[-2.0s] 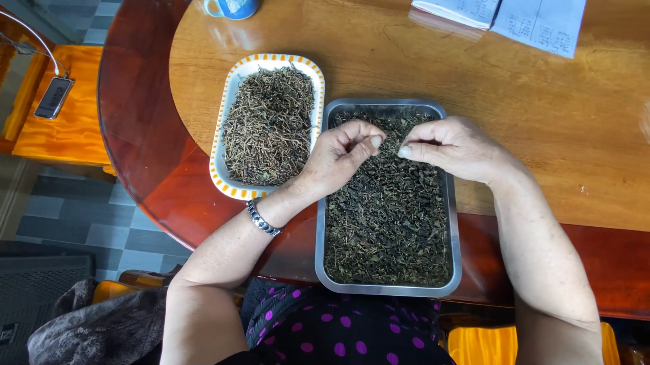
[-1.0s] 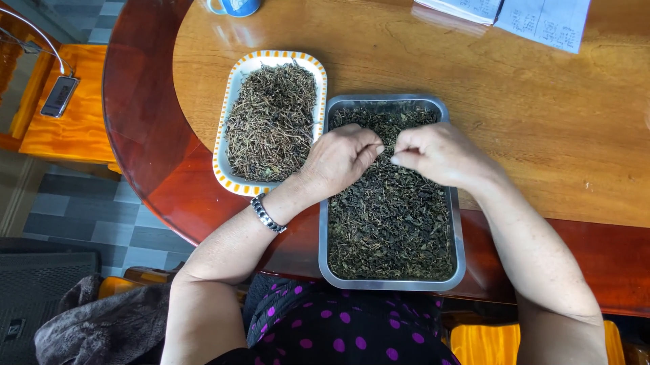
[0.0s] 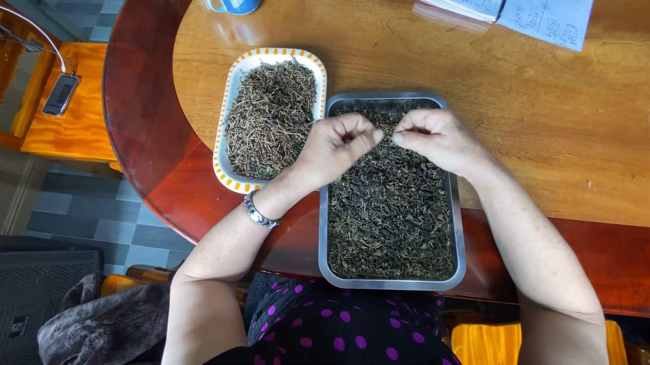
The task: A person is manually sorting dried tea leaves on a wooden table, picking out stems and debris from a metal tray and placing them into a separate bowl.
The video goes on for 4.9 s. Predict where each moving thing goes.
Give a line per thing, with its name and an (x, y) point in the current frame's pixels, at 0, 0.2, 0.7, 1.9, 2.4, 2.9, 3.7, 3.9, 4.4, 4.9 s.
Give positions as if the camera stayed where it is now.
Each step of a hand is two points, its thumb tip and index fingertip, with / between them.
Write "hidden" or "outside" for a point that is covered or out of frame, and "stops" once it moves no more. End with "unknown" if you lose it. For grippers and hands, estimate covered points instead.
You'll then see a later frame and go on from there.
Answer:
left hand: (378, 134)/(376, 142) (365, 150)/(366, 151) (354, 152)/(355, 156) (373, 177)/(378, 170) (369, 157)/(372, 154) (373, 165)/(377, 165) (369, 157)/(368, 160) (367, 159)/(369, 161) (368, 159)/(369, 160) (366, 165)/(366, 167)
right hand: (398, 132)/(396, 137) (400, 133)/(400, 140) (401, 136)/(399, 143) (400, 181)/(390, 171) (394, 171)/(390, 170) (409, 148)/(405, 155) (395, 149)/(392, 153) (404, 145)/(400, 143) (396, 149)/(391, 149) (404, 135)/(401, 138)

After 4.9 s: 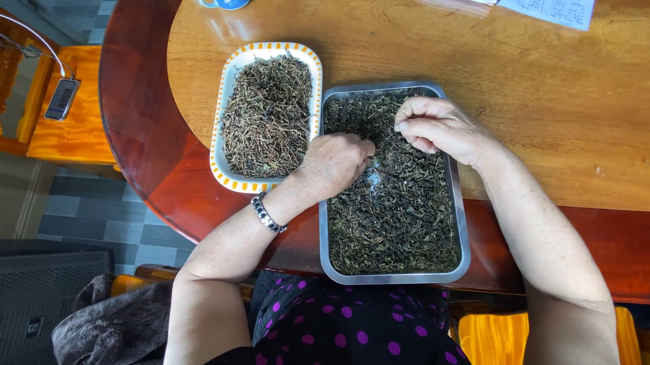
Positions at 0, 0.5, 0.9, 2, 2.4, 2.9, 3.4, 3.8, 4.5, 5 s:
left hand: (364, 159)/(365, 160) (368, 140)/(366, 150) (357, 160)/(358, 148) (363, 153)/(363, 153) (363, 157)/(360, 161) (361, 154)/(358, 157) (361, 154)/(361, 156) (352, 136)/(350, 141) (366, 139)/(360, 143) (364, 133)/(362, 136)
right hand: (402, 126)/(399, 130) (413, 123)/(407, 120) (421, 131)/(411, 142) (387, 166)/(385, 169) (392, 154)/(389, 155) (392, 140)/(393, 147) (393, 140)/(392, 144) (408, 122)/(404, 134) (403, 125)/(394, 123) (399, 133)/(398, 137)

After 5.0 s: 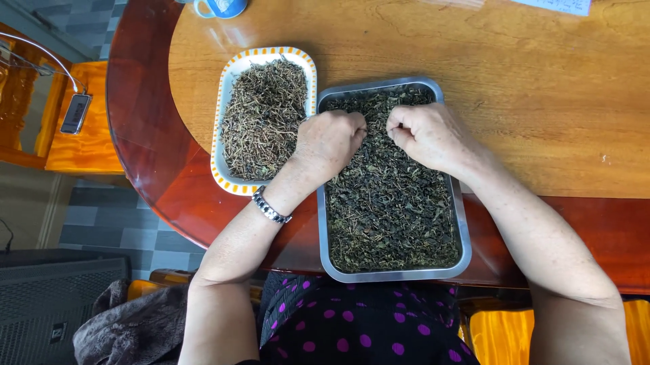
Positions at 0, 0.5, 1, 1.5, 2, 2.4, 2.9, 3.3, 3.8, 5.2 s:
left hand: (359, 133)/(358, 137) (373, 131)/(373, 133) (373, 112)/(374, 119) (368, 100)/(369, 115) (386, 129)/(383, 131) (378, 138)/(381, 133) (380, 157)/(382, 161) (373, 128)/(378, 130) (361, 121)/(373, 123) (368, 130)/(374, 131)
right hand: (394, 132)/(393, 135) (400, 120)/(396, 120) (392, 127)/(385, 131) (399, 111)/(395, 120) (392, 132)/(387, 131) (391, 120)/(390, 116) (395, 112)/(392, 112) (388, 132)/(384, 134) (405, 119)/(398, 116) (397, 126)/(395, 126)

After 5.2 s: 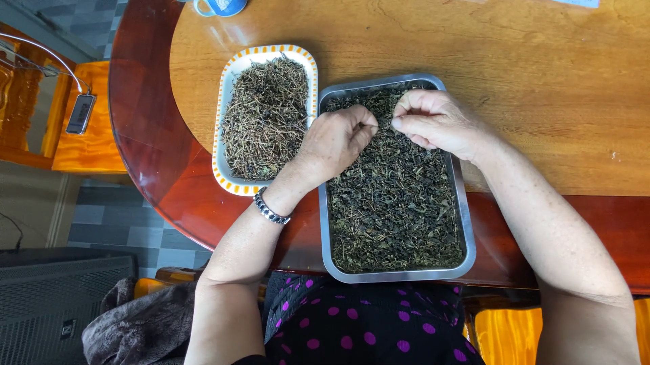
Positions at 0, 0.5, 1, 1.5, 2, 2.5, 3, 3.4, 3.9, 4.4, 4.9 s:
left hand: (368, 128)/(375, 129) (372, 150)/(372, 156) (370, 114)/(375, 122) (373, 112)/(374, 128) (275, 78)/(281, 78) (240, 72)/(244, 57) (350, 212)/(367, 171) (350, 256)/(377, 196) (368, 191)/(380, 155) (371, 157)/(378, 155) (365, 163)/(373, 152)
right hand: (398, 123)/(396, 124) (402, 124)/(401, 117) (398, 141)/(394, 141) (388, 135)/(390, 141) (352, 131)/(355, 137) (259, 116)/(253, 85) (417, 238)/(435, 199) (399, 259)/(424, 201) (385, 193)/(392, 153) (413, 159)/(404, 152) (398, 205)/(399, 193)

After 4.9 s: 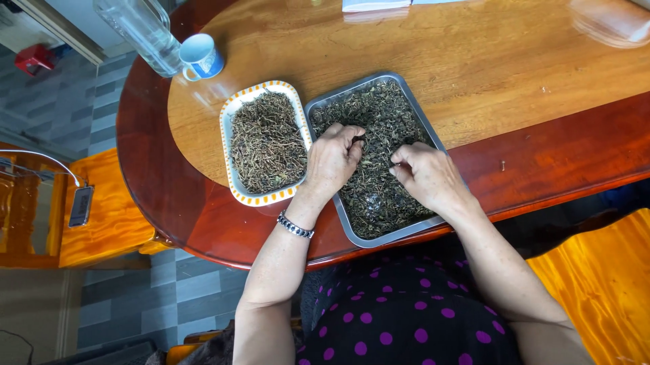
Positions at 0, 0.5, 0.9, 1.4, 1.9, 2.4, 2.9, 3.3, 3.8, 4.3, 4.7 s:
small tea stem: (503, 165) (503, 165) (503, 165) (503, 165) (503, 165) (503, 165) (503, 165) (491, 169) (502, 161) (493, 160) (490, 156)
left hand: (360, 144)/(364, 134) (347, 140)/(351, 133) (359, 147)/(357, 139) (357, 150)/(358, 142) (357, 150)/(358, 143) (357, 146)/(360, 139) (360, 141)/(364, 138) (360, 145)/(364, 143) (360, 148)/(363, 145) stops
right hand: (398, 170)/(396, 161) (400, 228)/(403, 220) (508, 174)/(513, 180) (498, 168)/(509, 169) (563, 147)/(570, 155) (537, 154)/(525, 142) (523, 166)/(515, 156) (493, 167)/(499, 165) (511, 157)/(519, 158) (495, 161)/(506, 162) (495, 157)/(504, 160)

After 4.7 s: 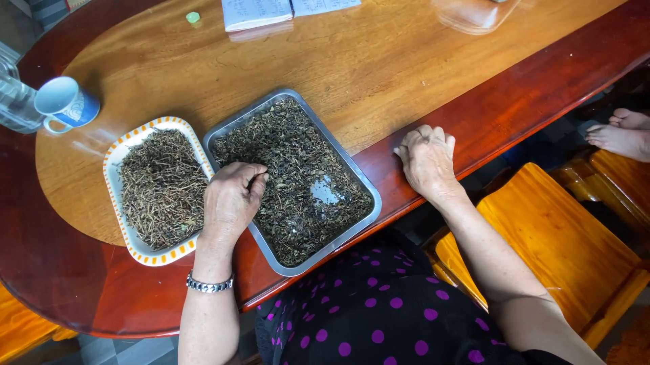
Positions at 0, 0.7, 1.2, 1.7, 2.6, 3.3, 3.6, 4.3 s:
left hand: (265, 175)/(267, 171) (263, 173)/(265, 171) (282, 174)/(275, 158) (283, 180)/(280, 170) (150, 157)/(153, 161) (239, 166)/(242, 165) (242, 168)/(246, 159) (274, 175)/(269, 167)
right hand: (398, 152)/(406, 153) (403, 136)/(408, 142) (301, 161)/(299, 153) (277, 171)/(266, 133) (300, 166)/(301, 161) (314, 173)/(309, 171) (324, 197)/(319, 197) (339, 230)/(342, 207)

